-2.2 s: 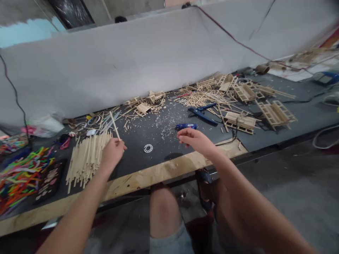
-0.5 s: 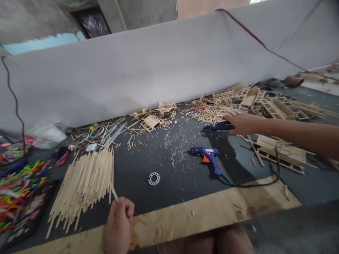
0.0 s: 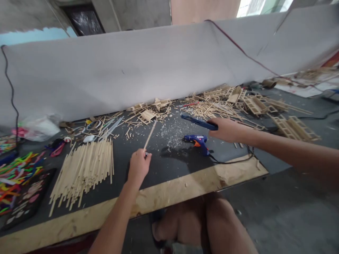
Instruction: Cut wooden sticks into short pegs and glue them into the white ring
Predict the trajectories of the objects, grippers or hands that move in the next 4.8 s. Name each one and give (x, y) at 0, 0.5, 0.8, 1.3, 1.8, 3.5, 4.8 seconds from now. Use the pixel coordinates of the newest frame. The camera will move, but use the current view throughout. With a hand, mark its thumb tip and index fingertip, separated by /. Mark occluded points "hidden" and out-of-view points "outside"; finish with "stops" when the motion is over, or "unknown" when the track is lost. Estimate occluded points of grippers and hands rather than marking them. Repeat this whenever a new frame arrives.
wooden stick: (150, 137) (159, 157) (163, 167) (162, 162) (158, 154) hidden (171, 163)
blue hand cutter: (201, 123) (192, 153) (190, 170) (181, 165) (170, 155) (166, 142) (181, 141)
left hand: (149, 153)/(147, 153) (153, 180)/(154, 191) (155, 190)/(159, 199) (157, 174)/(160, 166) (154, 162)/(158, 157) unknown
right hand: (211, 131)/(208, 126) (201, 161)/(196, 153) (201, 174)/(195, 165) (188, 168)/(193, 170) (178, 160)/(186, 165) (169, 157)/(172, 157) (173, 157)/(175, 153)

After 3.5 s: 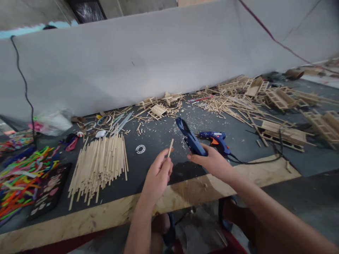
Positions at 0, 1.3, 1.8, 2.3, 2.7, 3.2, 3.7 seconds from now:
wooden stick: hidden (191, 162) (169, 152) (173, 157) (177, 161) (171, 156) (202, 176)
blue hand cutter: (191, 139) (210, 138) (201, 140) (193, 161) (192, 163) (191, 159) (213, 139)
right hand: (188, 155)/(190, 154) (194, 155)/(195, 151) (194, 157)/(193, 155) (195, 174)/(192, 162) (196, 177)/(194, 169) (196, 172)/(197, 166) (211, 149)/(212, 151)

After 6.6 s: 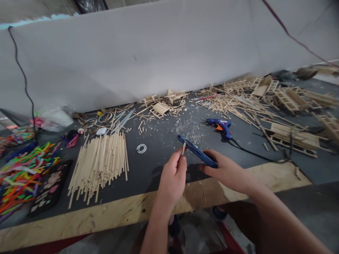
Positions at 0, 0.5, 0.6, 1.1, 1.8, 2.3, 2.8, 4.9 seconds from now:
wooden stick: (183, 150) (182, 149) (181, 150) (178, 154) (177, 197) (178, 188) hidden (162, 137)
blue hand cutter: (199, 152) (194, 155) (193, 155) (190, 155) (190, 154) (194, 149) (197, 143) (221, 135)
left hand: (185, 157)/(186, 149) (182, 157)/(184, 152) (182, 157)/(183, 152) (180, 161)/(182, 154) (179, 158)/(184, 159) (181, 155)/(185, 154) unknown
right hand: (202, 166)/(199, 160) (200, 167)/(198, 159) (200, 167)/(198, 160) (197, 165)/(200, 166) (194, 162)/(204, 167) (199, 156)/(208, 160) (205, 149)/(210, 141) (220, 144)/(221, 152)

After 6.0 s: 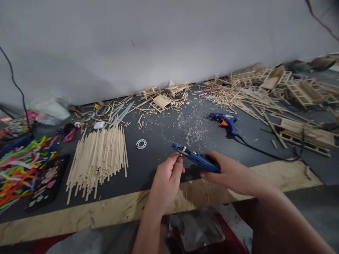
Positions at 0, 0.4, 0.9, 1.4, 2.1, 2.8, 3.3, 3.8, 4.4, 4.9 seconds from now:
wooden stick: (181, 155) (180, 155) (178, 151) (180, 151) (183, 149) (181, 151) (178, 144) (173, 163) (177, 167) (184, 175)
blue hand cutter: (198, 159) (196, 159) (193, 153) (194, 152) (197, 149) (205, 143) (195, 140) (193, 145) (196, 117) (194, 122)
left hand: (181, 159)/(186, 163) (180, 161)/(185, 166) (179, 155)/(183, 156) (181, 153)/(185, 160) (182, 151)/(187, 156) (181, 152)/(186, 157) (179, 147)/(185, 146) (176, 145)/(178, 148) (182, 149)/(189, 153) (184, 151)/(184, 152)
right hand: (203, 172)/(201, 163) (202, 172)/(203, 167) (196, 162)/(205, 167) (198, 160)/(210, 168) (200, 157)/(215, 165) (207, 150)/(220, 159) (197, 151)/(207, 155) (195, 155)/(204, 155) (184, 143)/(185, 140) (187, 146)/(186, 142)

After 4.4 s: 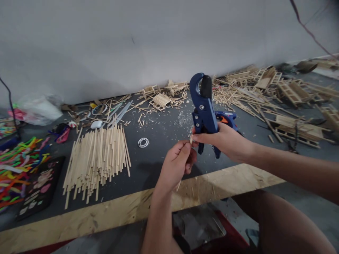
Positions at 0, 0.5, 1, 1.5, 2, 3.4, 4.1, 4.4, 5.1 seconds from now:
wooden stick: (185, 161) (193, 170) (190, 171) (189, 167) (188, 171) (197, 156) (207, 163) (207, 146) (189, 145)
blue hand cutter: (204, 111) (200, 117) (197, 120) (200, 117) (200, 115) (233, 112) (232, 117) (225, 120) (205, 146)
left hand: (190, 143)/(196, 148) (191, 146)/(190, 147) (191, 145)/(190, 142) (192, 144)/(192, 144) (194, 146)/(193, 137) (187, 137)/(185, 137) (178, 134)/(177, 133) (209, 149)/(212, 152) (190, 151)/(193, 144)
right hand: (192, 137)/(192, 134) (194, 141)/(192, 138) (191, 143)/(191, 140) (192, 140)/(192, 137) (192, 139)/(191, 135) (210, 125)/(210, 123) (213, 132)/(211, 131) (211, 135)/(209, 134) (214, 160)/(211, 156)

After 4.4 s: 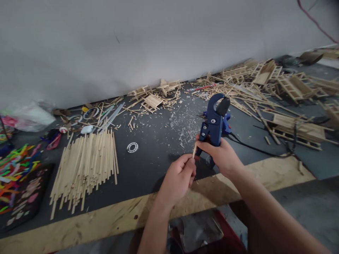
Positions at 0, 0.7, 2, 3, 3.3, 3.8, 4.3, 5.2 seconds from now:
wooden stick: (194, 153) (173, 153) hidden (179, 153) (178, 153) (177, 154) (181, 154) (176, 150)
blue hand cutter: (213, 125) (193, 154) (192, 151) (200, 147) (197, 154) (194, 156) (194, 154) (195, 136)
left hand: (195, 158)/(199, 160) (174, 161)/(179, 152) unknown
right hand: (198, 141)/(197, 139) (201, 170)/(199, 164) (197, 160)/(205, 163) (203, 158)/(214, 160) (202, 166)/(208, 161) (199, 166)/(209, 163) (199, 162)/(210, 166) (194, 143)/(203, 152)

